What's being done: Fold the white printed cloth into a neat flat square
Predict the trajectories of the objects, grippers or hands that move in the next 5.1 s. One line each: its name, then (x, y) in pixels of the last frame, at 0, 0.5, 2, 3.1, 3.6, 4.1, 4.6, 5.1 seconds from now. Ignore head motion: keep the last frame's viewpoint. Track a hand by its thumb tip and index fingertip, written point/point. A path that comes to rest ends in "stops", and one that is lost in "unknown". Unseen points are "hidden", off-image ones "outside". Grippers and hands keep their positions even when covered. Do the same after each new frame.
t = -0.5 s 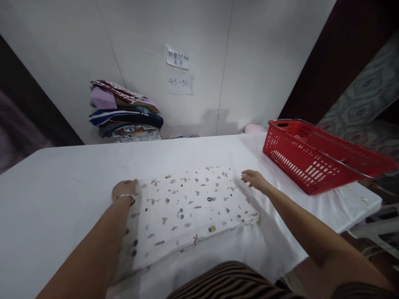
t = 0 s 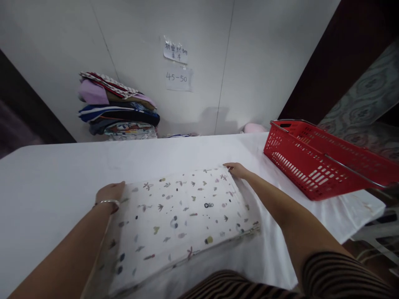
white printed cloth: (178, 216) (178, 215) (191, 210) (189, 211) (184, 212) (185, 211) (185, 209) (188, 219)
right hand: (231, 172)/(223, 167) (230, 171)/(222, 168) (200, 185)/(199, 175) (165, 199)/(166, 184) (170, 196)/(173, 180) (209, 180)/(212, 170) (224, 198)/(225, 185) (224, 231)/(216, 214)

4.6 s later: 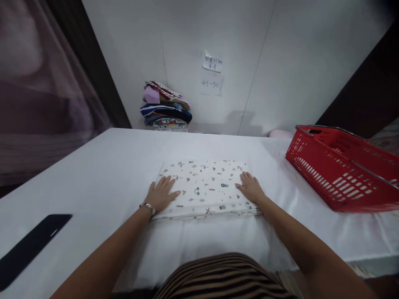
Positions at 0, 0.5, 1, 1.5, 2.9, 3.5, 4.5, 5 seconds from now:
white printed cloth: (204, 186) (207, 189) (209, 191) (209, 191) (212, 196) (212, 195) (204, 188) (205, 189)
left hand: (178, 194)/(174, 181) (179, 214)/(179, 199) (180, 222)/(184, 212) (177, 221)/(187, 212) (146, 229)/(147, 228) (142, 232)/(143, 232) (145, 218)/(142, 223) (147, 216)/(142, 218)
right hand: (237, 186)/(240, 177) (234, 205)/(229, 193) (217, 219)/(212, 213) (211, 226)/(204, 213) (171, 234)/(163, 218) (161, 238)/(153, 220) (173, 240)/(169, 218) (263, 210)/(260, 198)

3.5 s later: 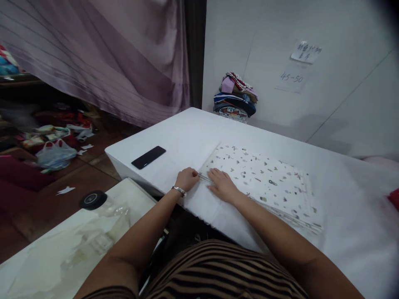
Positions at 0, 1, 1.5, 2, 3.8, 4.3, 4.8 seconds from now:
white printed cloth: (258, 179) (251, 170) (252, 172) (250, 171) (250, 171) (253, 173) (254, 175)
left hand: (197, 177)/(197, 178) (201, 169)/(198, 172) (203, 169)/(197, 170) unknown
right hand: (208, 187)/(206, 173) (216, 192)/(217, 177) (314, 225)/(315, 213) (315, 214)/(320, 227) (303, 218)/(314, 227) (322, 223)/(326, 224) (316, 225)/(323, 221)

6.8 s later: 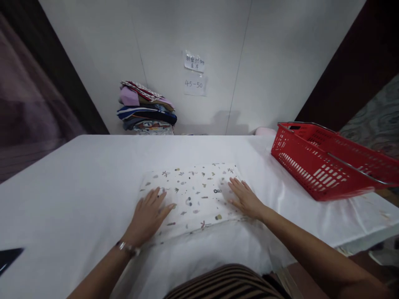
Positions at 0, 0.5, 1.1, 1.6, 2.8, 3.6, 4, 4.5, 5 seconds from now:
white printed cloth: (195, 198) (195, 200) (196, 202) (196, 188) (197, 181) (199, 188) (198, 188) stops
left hand: (166, 208)/(165, 195) (167, 190)/(161, 182) (156, 176)/(154, 175) (162, 163)/(159, 161) (143, 196)/(143, 190) (141, 226)/(140, 226) (138, 226)/(140, 226) (144, 221)/(142, 225) (145, 225)/(141, 217)
right hand: (229, 200)/(226, 183) (224, 180)/(226, 172) (226, 168)/(224, 165) (222, 158)/(222, 155) (209, 194)/(205, 186) (147, 225)/(144, 220) (146, 217)/(142, 217) stops

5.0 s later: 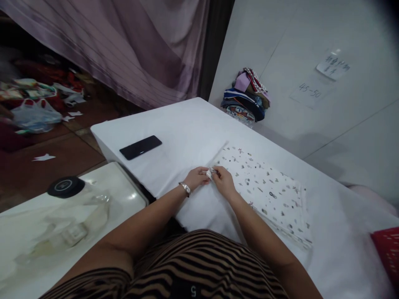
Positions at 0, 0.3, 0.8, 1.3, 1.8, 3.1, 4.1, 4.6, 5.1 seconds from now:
white printed cloth: (260, 187) (259, 188) (258, 187) (259, 187) (258, 187) (258, 186) (258, 183) (256, 180) (250, 178)
right hand: (214, 173)/(211, 171) (214, 174)/(212, 169) (214, 174)/(212, 168) (213, 175)/(212, 169) (214, 178)/(211, 171) (212, 175)/(210, 174) (210, 179)/(208, 174) (281, 227)/(278, 218) (316, 236)/(311, 235)

